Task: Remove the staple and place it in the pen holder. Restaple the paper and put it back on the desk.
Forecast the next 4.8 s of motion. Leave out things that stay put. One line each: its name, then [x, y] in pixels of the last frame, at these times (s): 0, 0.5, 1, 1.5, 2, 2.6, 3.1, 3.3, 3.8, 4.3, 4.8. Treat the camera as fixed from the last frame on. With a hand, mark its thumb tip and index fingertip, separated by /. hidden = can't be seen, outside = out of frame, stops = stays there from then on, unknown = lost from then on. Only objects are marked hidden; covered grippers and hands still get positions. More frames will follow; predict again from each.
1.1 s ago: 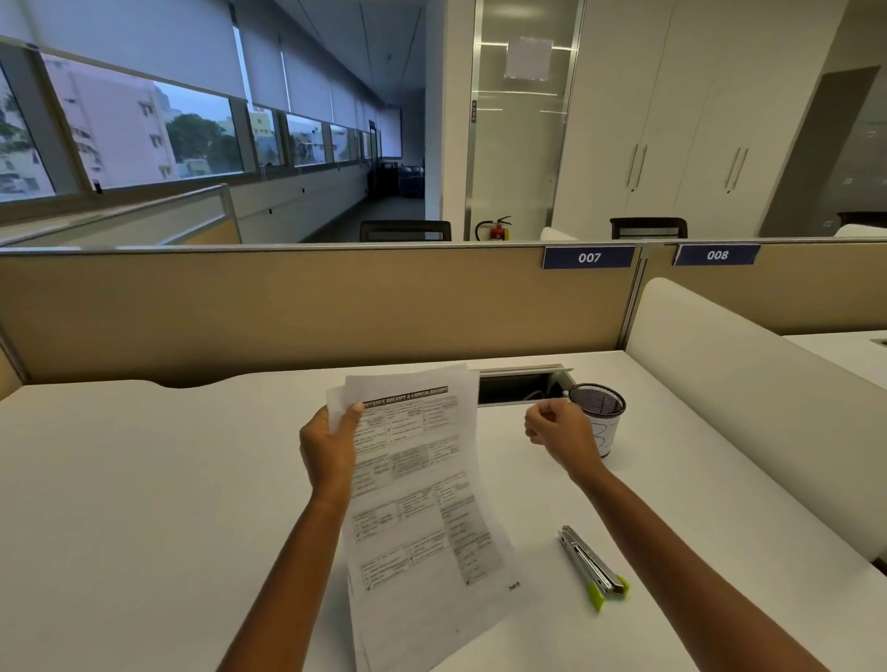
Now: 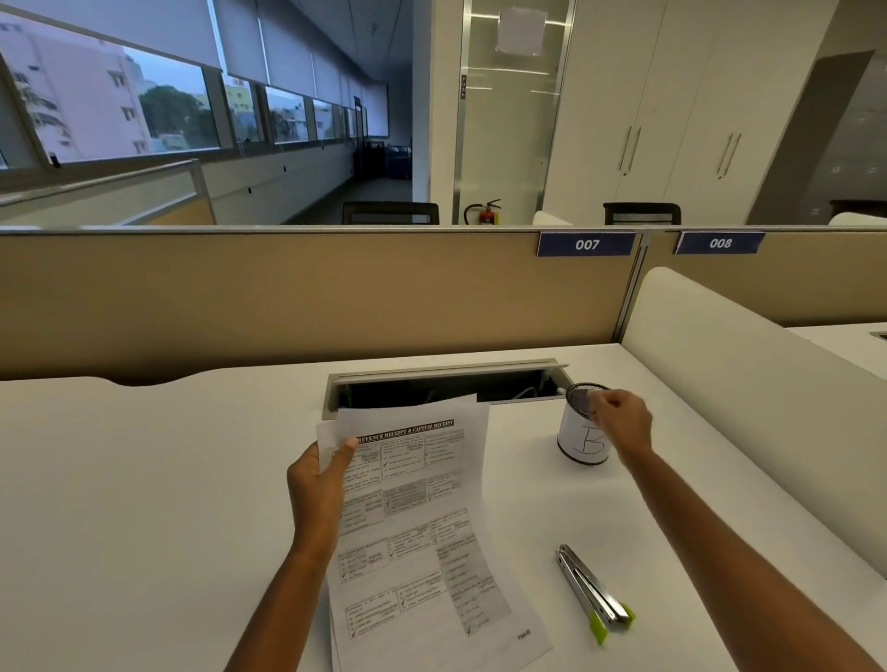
stack of printed paper sheets: [419, 533] [428, 491] [428, 479] [433, 477] [422, 514] [415, 520] [424, 533] [426, 538] [423, 523] [438, 551] [441, 570]
silver and green stapler: [593, 592] [593, 592] [593, 592] [593, 592] [583, 595] [561, 536] [564, 501] [568, 471] [555, 377] [495, 373] [478, 373]
left hand: [352, 438]/[355, 446] [360, 429]/[364, 412] [383, 489]/[363, 470] [390, 506]/[385, 487] [358, 429]/[367, 432] [357, 445]/[366, 448] [371, 449]/[381, 452] [373, 451]/[381, 451] [393, 430]/[400, 426] [423, 442]/[430, 440] [443, 458]/[442, 428]
right hand: [592, 394]/[586, 407] [490, 452]/[483, 440] [476, 487]/[487, 449] [484, 515]/[478, 492] [546, 576]/[570, 552] [584, 508]/[565, 515] [581, 478]/[555, 476] [572, 464]/[547, 444] [548, 371]/[526, 338] [474, 383]/[468, 357] [450, 391]/[447, 372]

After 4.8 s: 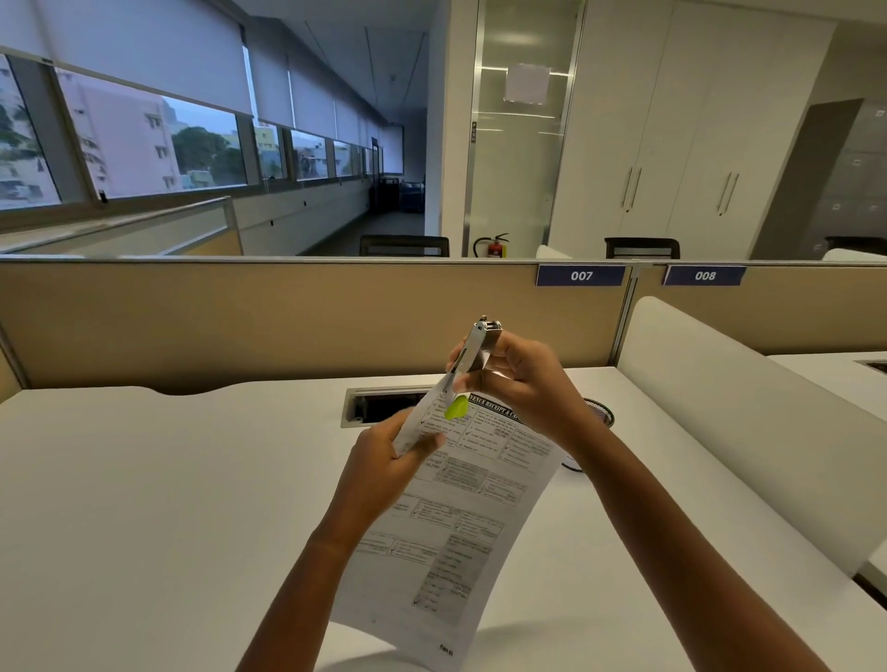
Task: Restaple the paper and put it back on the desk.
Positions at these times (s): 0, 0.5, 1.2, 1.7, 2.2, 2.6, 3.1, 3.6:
stack of printed paper sheets: [443, 520] [449, 526] [418, 527] [422, 523] [430, 494] [412, 453] [309, 430] [277, 435]
silver and green stapler: [471, 363] [448, 373] [541, 468] [554, 552] [570, 557] [570, 557] [570, 557] hidden
left hand: [446, 433]/[446, 413] [456, 407]/[442, 397] [374, 413]/[383, 430] [369, 411]/[382, 422] [349, 391]/[365, 396] [351, 509]/[354, 509] [247, 460]/[245, 460] [225, 458]/[216, 451]
right hand: [452, 381]/[450, 367] [434, 383]/[433, 371] [529, 453]/[542, 455] [546, 542]/[560, 535] [486, 541]/[479, 524] [464, 496]/[463, 487] [351, 453]/[359, 446] [318, 452]/[331, 435]

